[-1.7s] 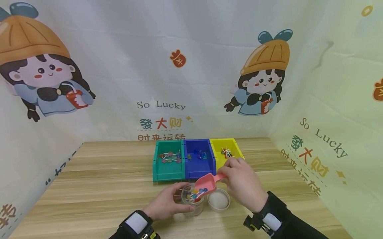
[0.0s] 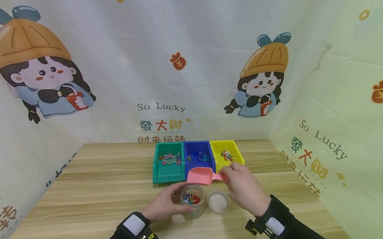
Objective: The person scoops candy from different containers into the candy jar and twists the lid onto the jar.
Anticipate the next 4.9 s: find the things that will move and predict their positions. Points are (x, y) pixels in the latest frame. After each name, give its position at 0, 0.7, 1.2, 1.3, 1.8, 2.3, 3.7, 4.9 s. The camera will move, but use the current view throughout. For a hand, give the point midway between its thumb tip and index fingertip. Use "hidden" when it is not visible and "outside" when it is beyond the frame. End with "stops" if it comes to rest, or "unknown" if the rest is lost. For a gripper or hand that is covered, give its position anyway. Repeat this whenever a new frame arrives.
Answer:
pink plastic scoop: (202, 176) (199, 154) (195, 150) (192, 150) (177, 164) (172, 171) (163, 160) (164, 156)
left hand: (187, 190) (161, 161) (150, 157) (150, 157) (153, 155) stops
right hand: (215, 175) (208, 164) (200, 158) (198, 158) (182, 161) (171, 164) (163, 157) (166, 160)

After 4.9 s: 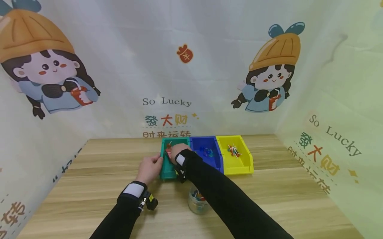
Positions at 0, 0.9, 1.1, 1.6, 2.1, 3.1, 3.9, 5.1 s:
pink plastic scoop: (169, 152) (170, 150) (170, 149) (172, 145) (175, 144) (192, 145) (208, 152) (217, 177)
scoopful of orange and pink lollipops: hidden (170, 151) (171, 151) (171, 146) (175, 145) (189, 145) (205, 153) (214, 179)
left hand: (159, 152) (159, 153) (160, 152) (159, 152) (159, 152) (168, 151) (186, 174) (196, 188)
right hand: (172, 156) (172, 152) (173, 151) (176, 153) (180, 154) (198, 151) (217, 158) (228, 176)

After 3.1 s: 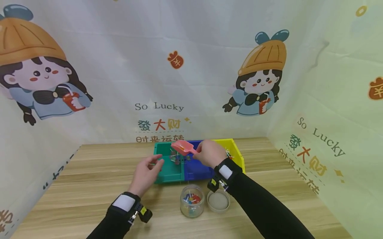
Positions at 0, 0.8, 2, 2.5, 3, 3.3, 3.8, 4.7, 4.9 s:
pink plastic scoop: (184, 148) (200, 155) (208, 180) (208, 188) (207, 185) (208, 184) (208, 182) (208, 164) (208, 159)
scoopful of orange and pink lollipops: (182, 148) (198, 156) (206, 182) (204, 193) (191, 198) (191, 198) (191, 198) hidden hidden
left hand: (160, 155) (178, 177) (188, 191) (188, 191) (189, 192) (188, 193) (189, 192) (158, 153) (152, 152)
right hand: (191, 155) (208, 161) (219, 178) (213, 180) (212, 177) (214, 177) (214, 176) (216, 163) (216, 159)

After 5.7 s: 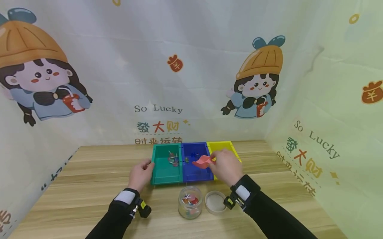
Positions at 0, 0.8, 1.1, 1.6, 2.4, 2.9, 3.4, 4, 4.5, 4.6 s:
pink plastic scoop: (203, 162) (198, 169) (195, 165) (192, 160) (190, 161) (189, 160) (192, 155) (195, 153) stops
scoopful of wrapped hard candies: (197, 157) (197, 157) hidden hidden (189, 159) (189, 158) (191, 153) (194, 152) stops
right hand: (205, 160) (195, 165) (194, 160) (193, 156) (191, 160) (190, 161) (193, 160) (196, 160) (198, 162) (199, 162)

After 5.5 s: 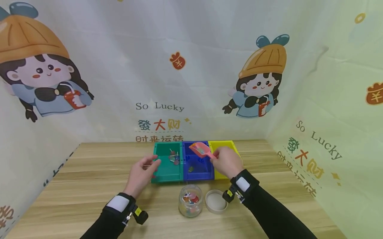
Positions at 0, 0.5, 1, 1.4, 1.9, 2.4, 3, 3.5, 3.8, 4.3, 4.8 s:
pink plastic scoop: (201, 150) (203, 152) (208, 156) (211, 165) (208, 178) (204, 187) (206, 183) (207, 179) (211, 167) (224, 154) (233, 149)
scoopful of wrapped hard candies: (200, 150) (201, 152) (206, 156) (209, 164) (206, 179) (203, 190) (190, 197) stops
left hand: (157, 155) (165, 162) (179, 180) (186, 190) (188, 191) (187, 192) (187, 192) (185, 182) (175, 165) (154, 152) (150, 156)
right hand: (206, 156) (210, 157) (217, 161) (219, 168) (219, 176) (211, 177) (214, 174) (217, 174) (220, 167) (230, 158) (237, 153)

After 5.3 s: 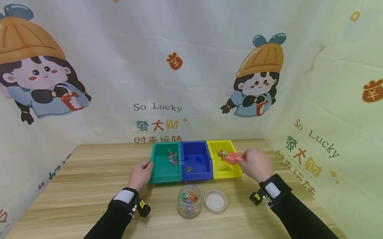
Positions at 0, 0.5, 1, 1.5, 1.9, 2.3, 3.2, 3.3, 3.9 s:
pink plastic scoop: (233, 159) (228, 165) (221, 159) (218, 157) (217, 157) stops
bunch of white-stick lollipops: (223, 155) (223, 155) (219, 155) (216, 154) stops
right hand: (233, 159) (224, 162) (219, 158) (216, 160) stops

